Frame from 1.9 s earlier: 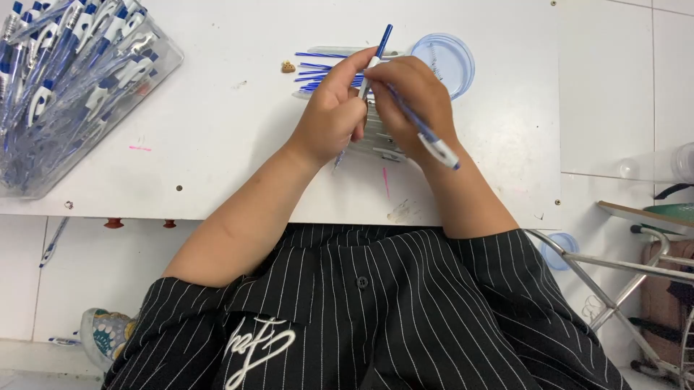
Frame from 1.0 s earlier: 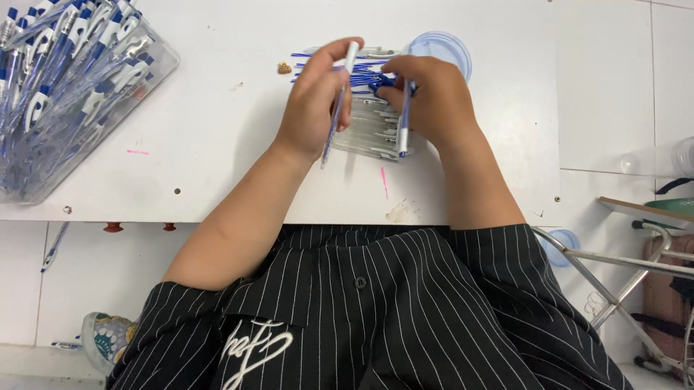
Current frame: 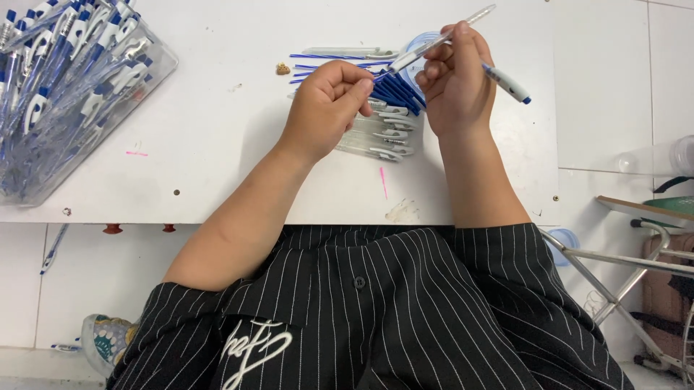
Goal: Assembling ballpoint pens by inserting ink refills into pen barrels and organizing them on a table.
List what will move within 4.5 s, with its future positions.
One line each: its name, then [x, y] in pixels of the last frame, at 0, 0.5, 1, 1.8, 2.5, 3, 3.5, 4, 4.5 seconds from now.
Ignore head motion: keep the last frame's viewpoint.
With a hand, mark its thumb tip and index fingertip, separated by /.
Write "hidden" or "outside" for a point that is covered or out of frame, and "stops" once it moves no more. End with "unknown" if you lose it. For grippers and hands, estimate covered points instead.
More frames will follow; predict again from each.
blue and white ballpoint pen: [490, 71] [511, 63] [547, 47] [380, 131] [380, 123] [393, 118] [464, 105] [453, 102] [428, 111]
clear pen barrel with white clip: [442, 38] [473, 34] [505, 27] hidden hidden hidden hidden hidden hidden
clear pen barrel with white clip: hidden hidden hidden hidden hidden hidden [398, 90] [362, 82] [362, 86]
thin blue ink refill: [399, 65] [383, 71] [391, 61] hidden hidden hidden hidden hidden hidden
blue pen push button: hidden hidden hidden hidden hidden hidden [438, 38] [375, 19] [372, 23]
left hand: [369, 82]/[373, 85] [372, 79]/[373, 83] [394, 60]/[392, 68] [306, 56]/[305, 44] [91, 45]/[88, 58] outside [381, 105]/[391, 104] [364, 77]/[378, 65] [369, 90]/[363, 72]
right hand: [464, 24]/[444, 33] [494, 24]/[477, 33] [542, 14]/[519, 25] [358, 116]/[358, 104] [365, 100]/[363, 100] [375, 89]/[370, 83] [412, 59]/[393, 70] [400, 71]/[398, 56] [376, 82]/[375, 76]

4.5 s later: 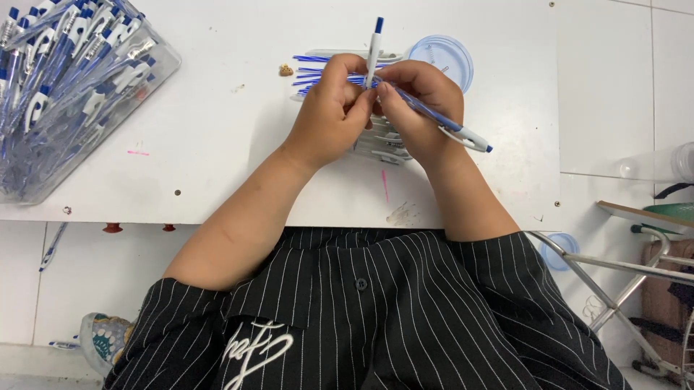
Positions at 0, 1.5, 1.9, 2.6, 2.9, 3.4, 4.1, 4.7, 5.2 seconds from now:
blue and white ballpoint pen: [434, 115] [464, 111] [501, 79] [410, 112] [400, 123] [500, 85] [530, 67] [481, 75] [456, 82]
clear pen barrel with white clip: [368, 89] [356, 113] [363, 127] [342, 102] [352, 90] [455, 41] [490, 36] [461, 24] [438, 50]
thin blue ink refill: hidden hidden hidden hidden hidden [411, 66] [401, 58] [399, 47] [349, 54]
blue pen push button: [378, 26] [390, 40] [431, 54] [383, 84] hidden hidden hidden hidden hidden
left hand: [374, 93]/[369, 75] [366, 113]/[383, 52] [375, 129]/[402, 76] [343, 60]/[345, 42] [335, 54]/[323, 50] [377, 90]/[381, 91] [397, 60]/[401, 64] [389, 49]/[394, 54] [341, 53]/[343, 50]
right hand: [382, 86]/[381, 79] [434, 61]/[404, 47] [455, 30]/[449, 42] [380, 94]/[384, 73] [359, 108]/[363, 74] [467, 27]/[446, 41] [515, 14]/[488, 33] [454, 46]/[451, 38] [438, 66]/[443, 64]

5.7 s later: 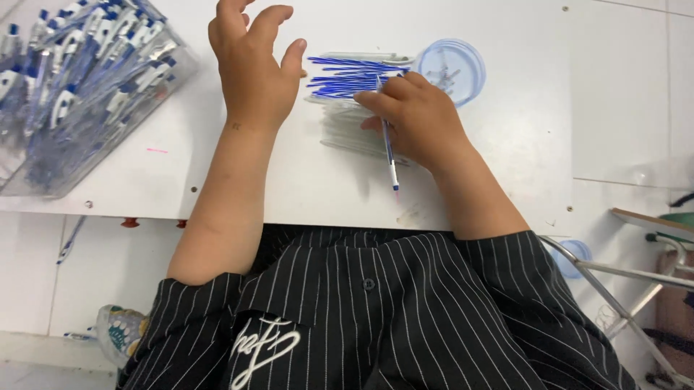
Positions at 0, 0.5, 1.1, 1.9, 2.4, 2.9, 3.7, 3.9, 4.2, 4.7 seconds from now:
blue and white ballpoint pen: [387, 133] [401, 120] [405, 121] [456, 115] [434, 111] [434, 120] [468, 99] [450, 109] [438, 134] [502, 77]
clear pen barrel with white clip: hidden hidden hidden [353, 85] [362, 99] [363, 100] [361, 120] [361, 123] [360, 114] [369, 129]
blue pen push button: hidden hidden hidden [371, 18] [378, 41] [379, 39] [393, 51] [394, 48] [390, 42] [453, 64]
right hand: [368, 120]/[361, 98] [380, 102]/[383, 85] [386, 96]/[390, 91] [408, 83]/[389, 62] [378, 98]/[376, 86] [385, 94]/[376, 90] [436, 63]/[399, 56] [400, 83]/[378, 71] [404, 97]/[380, 77] [459, 43]/[457, 44]

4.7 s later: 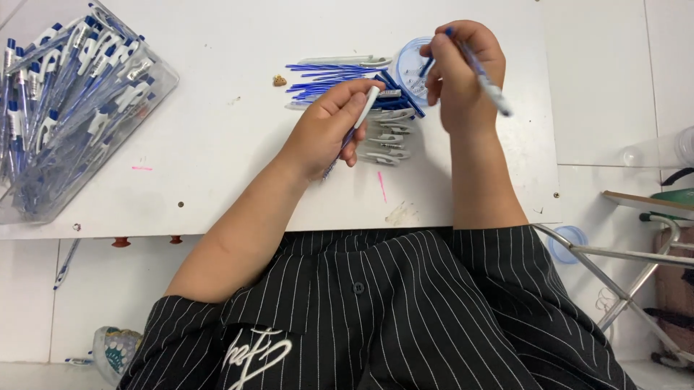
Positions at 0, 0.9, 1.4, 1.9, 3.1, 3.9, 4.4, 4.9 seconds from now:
blue and white ballpoint pen: [478, 71] [453, 103] [516, 70] [485, 62] [374, 126] [426, 99] [447, 96] [440, 97]
clear pen barrel with white clip: [351, 132] [408, 71] [469, 46] [479, 32] hidden hidden hidden hidden
thin blue ink refill: hidden hidden [372, 71] [352, 72] hidden hidden hidden hidden
blue pen push button: hidden hidden hidden hidden hidden hidden [386, 17] [370, 20]
left hand: [361, 96]/[382, 86] [346, 93]/[349, 89] [355, 81]/[369, 73] [348, 67]/[357, 64] [69, 77]/[72, 80] [140, 20]/[161, 25] [361, 78]/[378, 59] [361, 81]/[376, 66]
right hand: [433, 41]/[432, 42] [418, 57]/[394, 66] [510, 16]/[470, 40] [478, 10]/[468, 32] [348, 109]/[360, 101] [392, 62]/[379, 54] [396, 71]/[399, 60] [390, 72]/[385, 68]

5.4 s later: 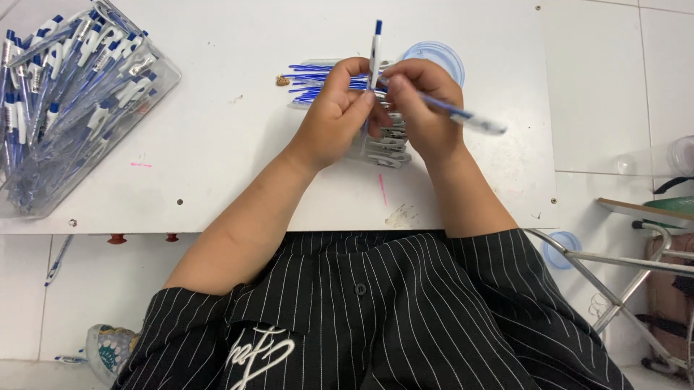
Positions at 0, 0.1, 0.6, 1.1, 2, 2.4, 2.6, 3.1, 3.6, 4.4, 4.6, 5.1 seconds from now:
blue and white ballpoint pen: [444, 106] [463, 98] [476, 81] [432, 118] [472, 79] [421, 112] [410, 136] [474, 95] [512, 77] [430, 124] [371, 153] [378, 137]
clear pen barrel with white clip: [370, 95] [367, 111] [358, 126] [354, 119] [353, 111] [352, 110] [345, 96] [426, 57] [467, 45] [425, 77] hidden hidden
thin blue ink refill: hidden hidden hidden hidden hidden hidden hidden hidden [374, 92] [338, 80] hidden hidden
blue pen push button: [378, 28] [384, 44] [407, 65] [388, 49] [430, 67] [389, 82] hidden hidden hidden hidden hidden hidden
left hand: [371, 96]/[378, 68] [368, 104]/[381, 64] [364, 118]/[397, 79] [357, 115]/[379, 62] [352, 110]/[377, 61] [351, 105]/[363, 52] [344, 78]/[334, 42] [369, 88]/[374, 84] [370, 96]/[376, 92] [327, 80]/[332, 79] [322, 75]/[324, 65] [59, 25]/[42, 16]
right hand: [397, 76]/[388, 75] [424, 57]/[398, 57] [437, 43]/[411, 53] [384, 79]/[370, 62] [427, 53]/[433, 44] [388, 95]/[388, 74] [364, 114]/[362, 79] [442, 44]/[422, 51] [496, 27]/[472, 39] [400, 68]/[408, 68] [341, 124]/[347, 112] [351, 112]/[357, 101]

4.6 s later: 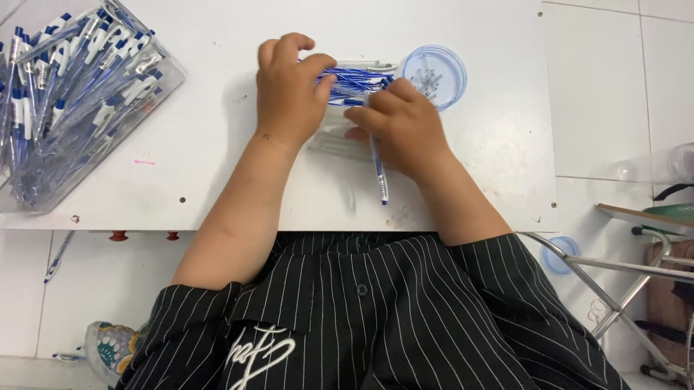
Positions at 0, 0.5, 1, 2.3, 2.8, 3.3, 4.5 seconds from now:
blue and white ballpoint pen: [376, 154] [383, 138] [393, 132] [430, 115] [452, 101] [471, 92] [432, 134]
clear pen barrel with white clip: hidden hidden hidden [364, 98] [360, 117] [364, 130] [358, 123]
blue pen push button: hidden hidden hidden [383, 43] [385, 57] [407, 74] [385, 50]
left hand: [329, 75]/[331, 66] [69, 20]/[53, 11] [67, 40]/[60, 51] [375, 95]/[378, 66] [368, 111]/[379, 61] [372, 129]/[399, 77] [363, 120]/[380, 54]
right hand: [347, 124]/[353, 113] [357, 113]/[364, 102] [370, 98]/[377, 103] [379, 94]/[376, 88] [418, 63]/[390, 55] [425, 53]/[410, 58] [395, 90]/[377, 74]

